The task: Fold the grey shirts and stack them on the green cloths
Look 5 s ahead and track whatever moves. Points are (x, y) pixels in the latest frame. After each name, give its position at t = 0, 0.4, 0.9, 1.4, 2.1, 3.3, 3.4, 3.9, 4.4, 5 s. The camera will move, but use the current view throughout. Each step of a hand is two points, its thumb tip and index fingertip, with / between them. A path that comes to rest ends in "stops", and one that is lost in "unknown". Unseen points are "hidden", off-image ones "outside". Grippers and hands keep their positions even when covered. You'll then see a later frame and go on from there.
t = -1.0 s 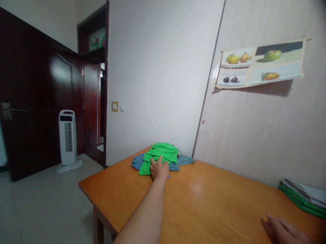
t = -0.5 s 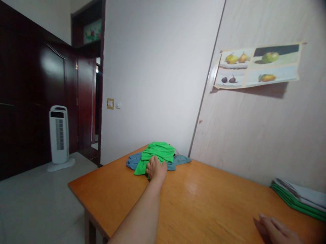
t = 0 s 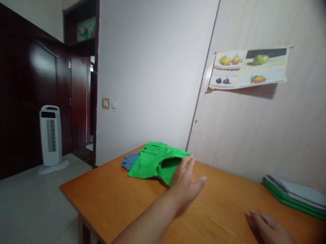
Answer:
green polo shirt: (157, 163) (159, 180) (162, 183) (169, 184) (190, 229) (183, 222) (183, 222) (194, 227) (201, 234) (214, 242)
left hand: (203, 178)/(195, 157) (228, 214)/(229, 202) (178, 183)/(173, 176) (197, 199)/(193, 201) (182, 169)/(177, 174) (176, 183)/(167, 179) (172, 185)/(168, 181) (216, 201)/(212, 203) (207, 185)/(205, 188) (195, 211)/(189, 205)
right hand: (250, 217)/(254, 225) (249, 216)/(254, 225) (249, 213)/(257, 229) (246, 213)/(254, 228) (229, 219)/(226, 223) outside outside (222, 233)/(217, 207) (244, 209)/(237, 208) (254, 207)/(250, 202)

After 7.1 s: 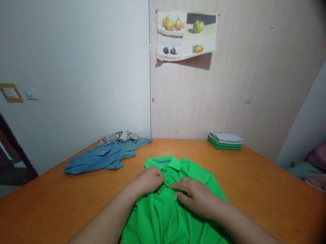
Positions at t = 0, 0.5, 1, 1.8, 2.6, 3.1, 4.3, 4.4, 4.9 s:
left hand: (162, 180)/(158, 185) (165, 184)/(163, 186) (167, 181)/(166, 182) (175, 179)/(173, 180) (175, 181)/(175, 183) (166, 171)/(167, 171) (164, 183)/(169, 181) (164, 183)/(169, 181) (169, 183)/(171, 184)
right hand: (178, 196)/(170, 189) (178, 198)/(171, 196) (177, 197)/(171, 195) (178, 180)/(180, 182) (180, 181)/(180, 183) (178, 186)/(179, 187) (183, 199)/(178, 198) (183, 199)/(178, 198) (177, 188)/(179, 192)

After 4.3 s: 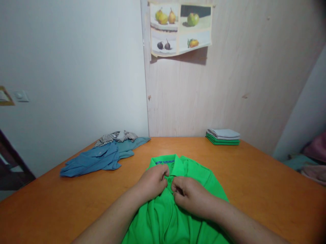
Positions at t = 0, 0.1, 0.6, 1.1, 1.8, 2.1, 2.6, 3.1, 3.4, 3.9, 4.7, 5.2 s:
green polo shirt: (171, 207) (171, 207) (173, 206) (174, 206) (174, 206) (174, 206) (175, 206) (177, 207) (178, 206) (178, 202) (179, 193) (181, 195)
left hand: (162, 182)/(167, 180) (163, 182)/(167, 180) (167, 182)/(169, 182) (169, 179)/(170, 178) (172, 180)/(172, 179) (174, 180)/(173, 181) (172, 176)/(173, 177) (164, 176)/(164, 167) (160, 178)/(160, 175) (146, 153)/(146, 155) (160, 171)/(159, 166) (157, 181)/(156, 182)
right hand: (181, 197)/(176, 196) (181, 197)/(176, 196) (176, 186)/(177, 191) (175, 180)/(176, 182) (177, 179)/(179, 181) (176, 178)/(179, 181) (178, 172)/(179, 177) (182, 169)/(183, 164) (183, 178)/(183, 174) (205, 154)/(205, 157) (193, 172)/(194, 166) (212, 151)/(213, 154)

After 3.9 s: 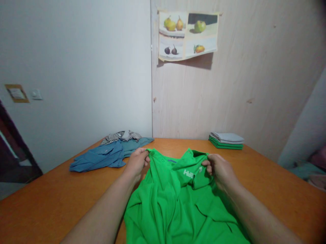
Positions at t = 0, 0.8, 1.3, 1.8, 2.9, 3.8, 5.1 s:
green polo shirt: (181, 201) (181, 193) (183, 195) (179, 200) stops
left hand: (150, 153)/(150, 154) (164, 170)/(163, 166) (162, 179)/(160, 180) (152, 157)/(152, 161) (142, 163)/(142, 163) (152, 169)/(155, 167) (155, 171)/(154, 173)
right hand: (208, 156)/(208, 159) (195, 174)/(196, 168) (215, 154)/(216, 156) unknown

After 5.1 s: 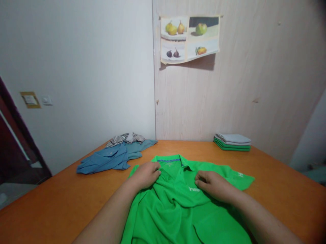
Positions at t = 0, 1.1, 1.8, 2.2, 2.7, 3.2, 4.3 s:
left hand: (160, 174)/(158, 176) (160, 169)/(159, 173) (161, 171)/(162, 165) (153, 164)/(156, 162) (147, 161)/(150, 161) (157, 173)/(162, 168) (176, 181)/(178, 171)
right hand: (198, 183)/(198, 185) (198, 183)/(198, 185) (197, 184)/(198, 184) (198, 185)/(197, 185) (198, 184)/(198, 185) (197, 184)/(198, 185) (190, 196)/(180, 188)

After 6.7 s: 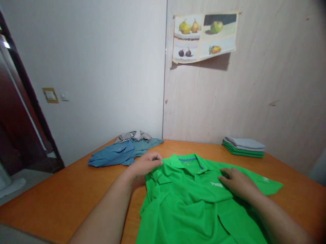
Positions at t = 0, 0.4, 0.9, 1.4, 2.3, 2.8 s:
green polo shirt: (199, 201) (199, 204) (205, 207) (204, 207) (199, 203) (195, 198)
left hand: (160, 164)/(160, 166) (170, 176)/(164, 181) (185, 209)/(194, 184) (184, 206)/(198, 199) (175, 188)/(177, 188) (161, 152)/(160, 154)
right hand: (219, 177)/(220, 172) (219, 175)/(219, 172) (206, 172)/(202, 169) (198, 175)/(198, 177) (214, 167)/(217, 167) (213, 166)/(216, 168)

